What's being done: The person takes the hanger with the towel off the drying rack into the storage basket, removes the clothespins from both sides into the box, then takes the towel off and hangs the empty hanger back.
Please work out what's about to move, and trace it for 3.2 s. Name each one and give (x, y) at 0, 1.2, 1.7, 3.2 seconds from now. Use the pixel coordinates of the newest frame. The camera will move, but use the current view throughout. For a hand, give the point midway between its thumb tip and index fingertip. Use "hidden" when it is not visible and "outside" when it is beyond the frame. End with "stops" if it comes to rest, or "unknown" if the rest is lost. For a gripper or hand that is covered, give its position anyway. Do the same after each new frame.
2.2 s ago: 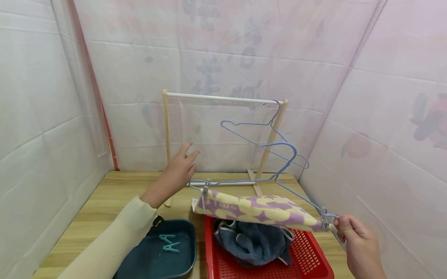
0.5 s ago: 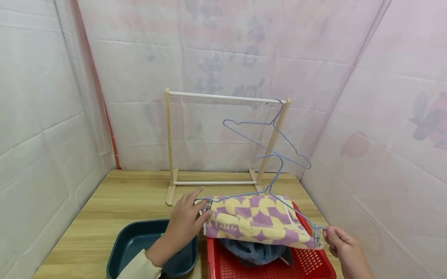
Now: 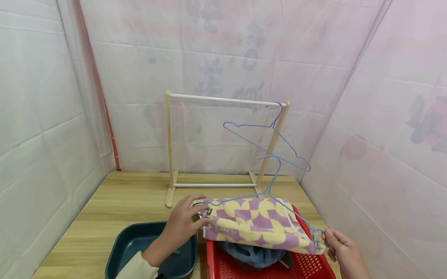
gray clothespin: (205, 213) (205, 220) (204, 221) (201, 222)
left hand: (218, 217) (216, 228) (213, 227) (206, 223)

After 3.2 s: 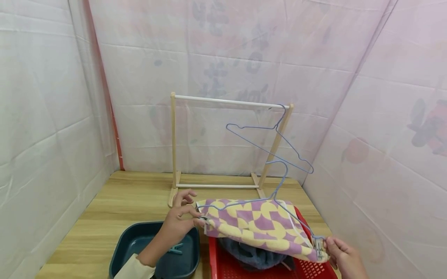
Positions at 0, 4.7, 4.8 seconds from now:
gray clothespin: (204, 222) (162, 253) (162, 253)
left hand: (209, 224) (237, 227) (241, 226)

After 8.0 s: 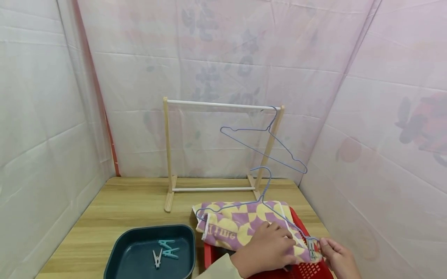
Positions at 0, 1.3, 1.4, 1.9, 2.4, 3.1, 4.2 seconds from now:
left hand: (308, 259) (322, 262) (322, 261) (320, 261) (318, 258) (320, 251) (325, 255)

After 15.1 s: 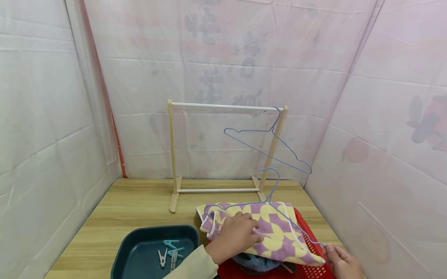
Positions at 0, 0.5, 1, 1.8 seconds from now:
blue wire hanger: (267, 203) (268, 202) (271, 202) (277, 201)
left hand: (269, 239) (267, 248) (265, 247) (261, 255)

